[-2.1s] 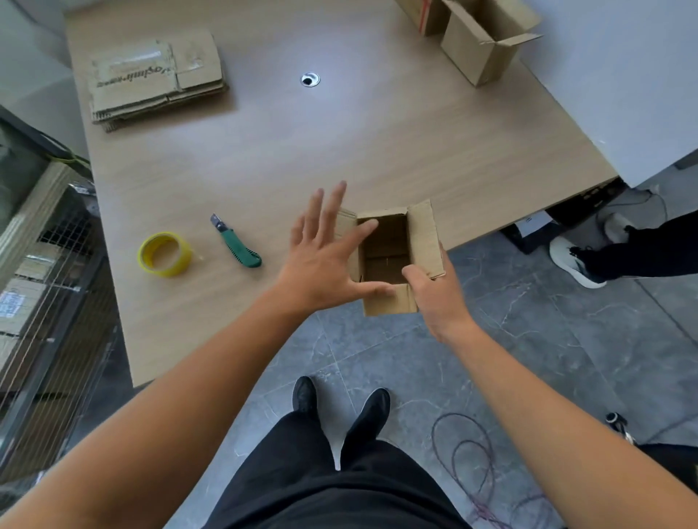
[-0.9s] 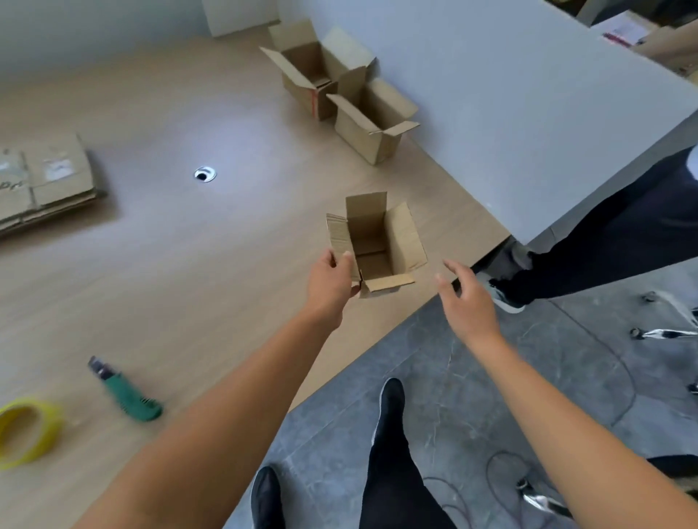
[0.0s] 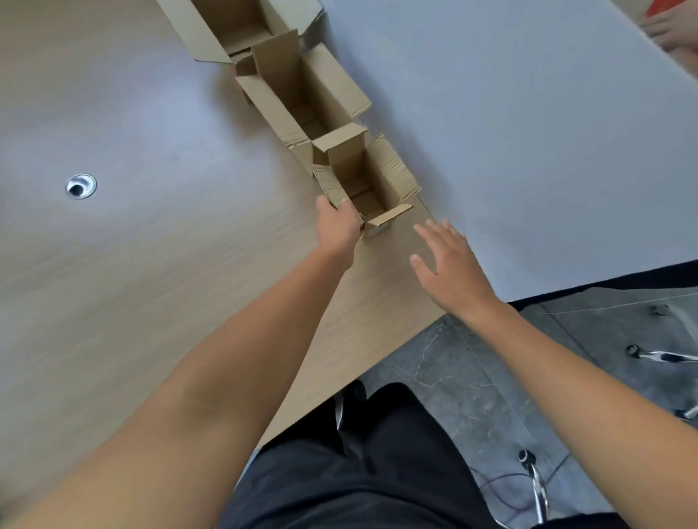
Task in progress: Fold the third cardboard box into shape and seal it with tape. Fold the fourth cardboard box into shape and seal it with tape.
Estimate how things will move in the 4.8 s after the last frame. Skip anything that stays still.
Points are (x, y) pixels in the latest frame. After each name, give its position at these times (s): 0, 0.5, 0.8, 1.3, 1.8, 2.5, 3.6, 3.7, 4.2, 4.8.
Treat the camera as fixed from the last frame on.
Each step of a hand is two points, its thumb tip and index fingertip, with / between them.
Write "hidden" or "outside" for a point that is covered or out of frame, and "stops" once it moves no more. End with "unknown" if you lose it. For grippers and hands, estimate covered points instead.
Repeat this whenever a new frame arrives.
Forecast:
cardboard box with black lettering and barcode label: outside outside outside outside outside outside (8, 383) (25, 397) outside (61, 430)
left hand: (344, 204)/(345, 205) (324, 220)/(330, 234) (255, 326)/(236, 315) outside outside outside outside outside outside outside
right hand: (415, 253)/(419, 223) (391, 255)/(386, 228) (321, 306)/(312, 271) (85, 484)/(75, 436) outside outside outside/(87, 313) outside/(114, 325) outside/(33, 470) (71, 439)/(36, 442)

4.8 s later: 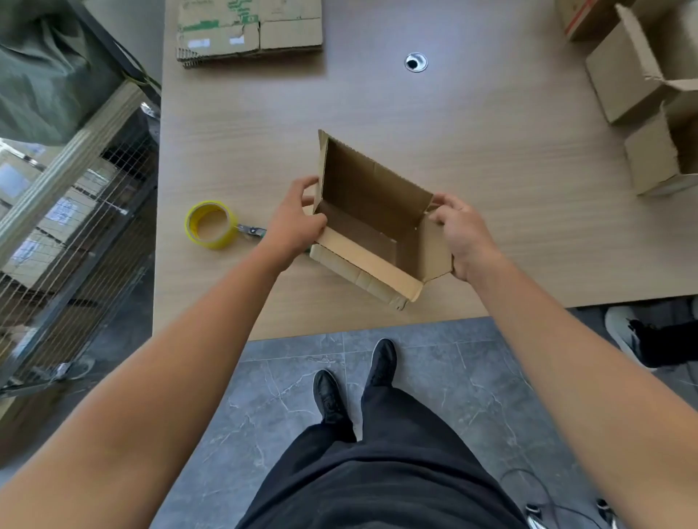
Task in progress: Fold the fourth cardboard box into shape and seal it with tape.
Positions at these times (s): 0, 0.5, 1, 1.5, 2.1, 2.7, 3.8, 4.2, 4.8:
cardboard box with black lettering and barcode label: (376, 224) (395, 206) (397, 199) (392, 215) (382, 212) (385, 212) (373, 209) stops
yellow tape roll: (211, 224) (211, 224) (211, 224) (211, 224) (220, 226) (355, 195) (352, 192) stops
left hand: (319, 222)/(319, 179) (351, 204)/(348, 186) (363, 182)/(369, 179) (359, 206)/(358, 185) (244, 236)/(231, 233) (370, 222)/(366, 212) (373, 211)/(355, 211) (372, 212)/(354, 212) (367, 208)/(345, 206)
right hand: (432, 219)/(421, 206) (432, 185)/(451, 142) (438, 196)/(436, 173) (416, 207)/(426, 181) (377, 220)/(376, 190) (391, 222)/(385, 202) (438, 196)/(452, 196) (425, 195)/(426, 207) (397, 188)/(404, 163)

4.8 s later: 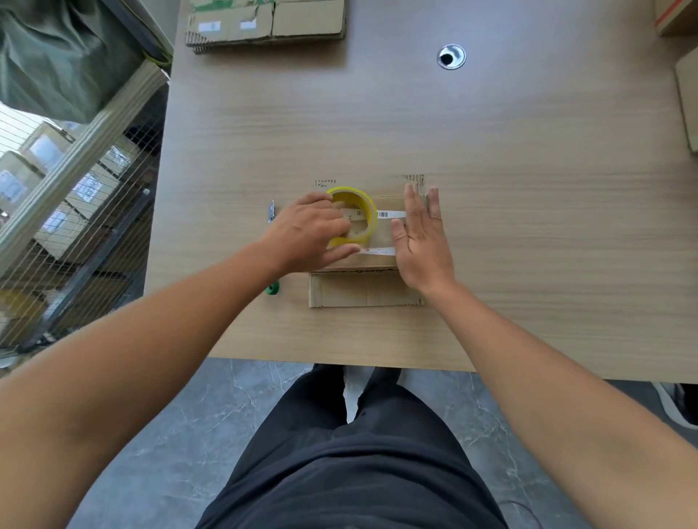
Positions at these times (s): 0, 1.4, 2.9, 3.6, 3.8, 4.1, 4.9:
cardboard box with black lettering and barcode label: (369, 240) (388, 197) (391, 191) (393, 187) (389, 185) (390, 177) (392, 169)
yellow tape roll: (349, 216) hidden (271, 179) (242, 147) (233, 138) (283, 156) (300, 182)
green utility knife: (272, 247) (272, 247) (333, 191) (324, 220) (324, 219) (344, 201) (364, 184)
left hand: (357, 242)/(333, 236) (328, 172)/(347, 160) (307, 189)/(310, 181) (296, 177)/(296, 179) (274, 142)/(267, 136) (316, 185)/(318, 161) (331, 203)/(316, 183)
right hand: (398, 218)/(413, 188) (395, 183)/(418, 148) (330, 199)/(347, 200) (325, 223)/(352, 223) (313, 229)/(345, 225) (327, 218)/(354, 196) (345, 207)/(365, 193)

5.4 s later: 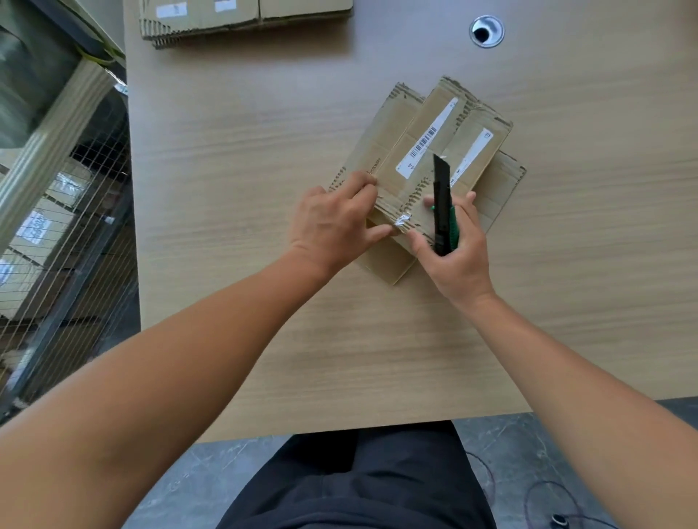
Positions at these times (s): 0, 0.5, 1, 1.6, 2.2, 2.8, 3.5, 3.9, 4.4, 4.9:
cardboard box with black lettering and barcode label: (436, 169) (402, 164) (402, 161) (402, 161) (402, 161) (406, 159) (428, 149) (429, 150) (444, 165) (442, 162)
yellow tape roll: (357, 228) (360, 236) (375, 303) (387, 361) (330, 263) (340, 215) (367, 206) (370, 212) (364, 245) (352, 204)
green utility knife: (444, 210) (432, 199) (456, 245) (678, 316) (553, 231) (486, 203) (490, 191) (526, 178) (424, 255) (422, 282)
left hand: (389, 229)/(360, 207) (389, 237)/(365, 235) (379, 282)/(405, 280) (401, 347)/(402, 339) (359, 240)/(349, 242) (369, 215)/(350, 215) (405, 216)/(366, 201) (405, 215)/(378, 212) (385, 236)/(369, 223) (377, 204)/(366, 209)
right hand: (412, 231)/(427, 215) (432, 225)/(432, 196) (397, 280)/(417, 283) (573, 307)/(609, 324) (500, 241)/(517, 250) (461, 215)/(463, 221) (450, 218)/(475, 210) (512, 179)/(508, 201) (418, 252)/(433, 213) (411, 282)/(430, 290)

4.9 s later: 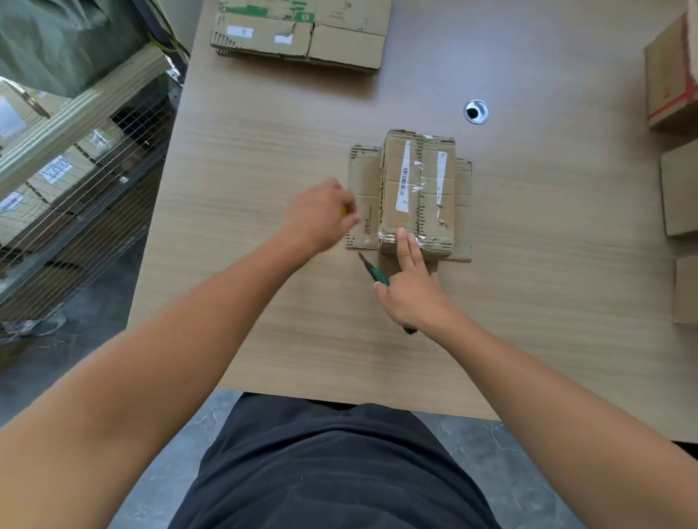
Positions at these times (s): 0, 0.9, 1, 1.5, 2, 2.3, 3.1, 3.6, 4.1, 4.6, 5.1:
cardboard box with black lettering and barcode label: (418, 196) (405, 210) (411, 211) (410, 214) (398, 206) (398, 206) (398, 206) (398, 206) (397, 193) (387, 197) (374, 199)
yellow tape roll: (342, 210) (388, 139) (374, 145) (331, 269) (377, 282) (385, 287) (327, 277) (334, 258) (339, 242) (319, 261) (300, 260)
green utility knife: (383, 285) (437, 239) (441, 242) (457, 193) (438, 241) (442, 241) (502, 245) (467, 244) (484, 217) (358, 239) (349, 246)
left hand: (362, 215)/(352, 217) (396, 171)/(393, 143) (383, 175)/(384, 151) (371, 278)/(362, 269) (399, 267)/(405, 271) (405, 274)/(410, 278) (354, 271)/(345, 273) (353, 249)/(340, 252) (361, 241)/(347, 247) (338, 252)/(330, 242) (322, 247)/(320, 247)
right hand: (374, 282)/(389, 295) (418, 251)/(430, 261) (420, 253)/(440, 261) (448, 219)/(451, 217) (403, 259)/(408, 261) (407, 273)/(415, 272) (468, 262)/(481, 260) (441, 256)/(450, 255) (460, 229)/(465, 234) (360, 252)/(368, 258) (353, 254)/(359, 263)

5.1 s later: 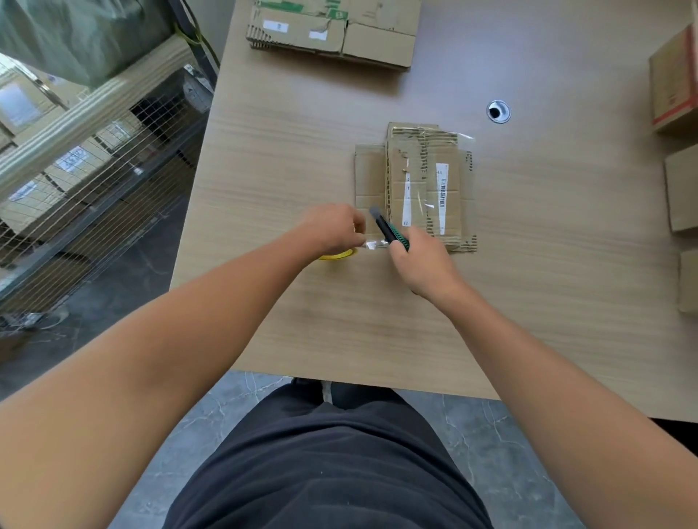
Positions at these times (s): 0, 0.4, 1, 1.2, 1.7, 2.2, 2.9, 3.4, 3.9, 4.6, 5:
cardboard box with black lettering and barcode label: (422, 188) (423, 188) (423, 187) (423, 187) (417, 180) (416, 176) (416, 176) (423, 170) (420, 166) (413, 154) (416, 153)
yellow tape roll: (337, 248) (351, 239) hidden hidden hidden (258, 246) (246, 253) stops
green utility knife: (393, 233) (387, 246) (390, 245) (383, 244) (381, 266) (360, 271) (318, 256) stops
left hand: (360, 235)/(357, 236) (368, 246)/(359, 229) (369, 232)/(355, 231) (371, 228)/(360, 229) (351, 197)/(337, 202) (275, 266)/(298, 233) (294, 245)/(284, 221) (415, 197)/(388, 168) (431, 210)/(404, 183) (418, 207)/(411, 170) (421, 204)/(405, 168)
right hand: (397, 240)/(400, 249) (394, 256)/(403, 238) (397, 251)/(403, 259) (388, 258)/(395, 250) (397, 273)/(395, 275) (356, 280)/(371, 282) (335, 259)/(349, 248) (441, 208)/(459, 176) (437, 212)/(446, 175) (439, 207)/(434, 164) (448, 194)/(442, 158)

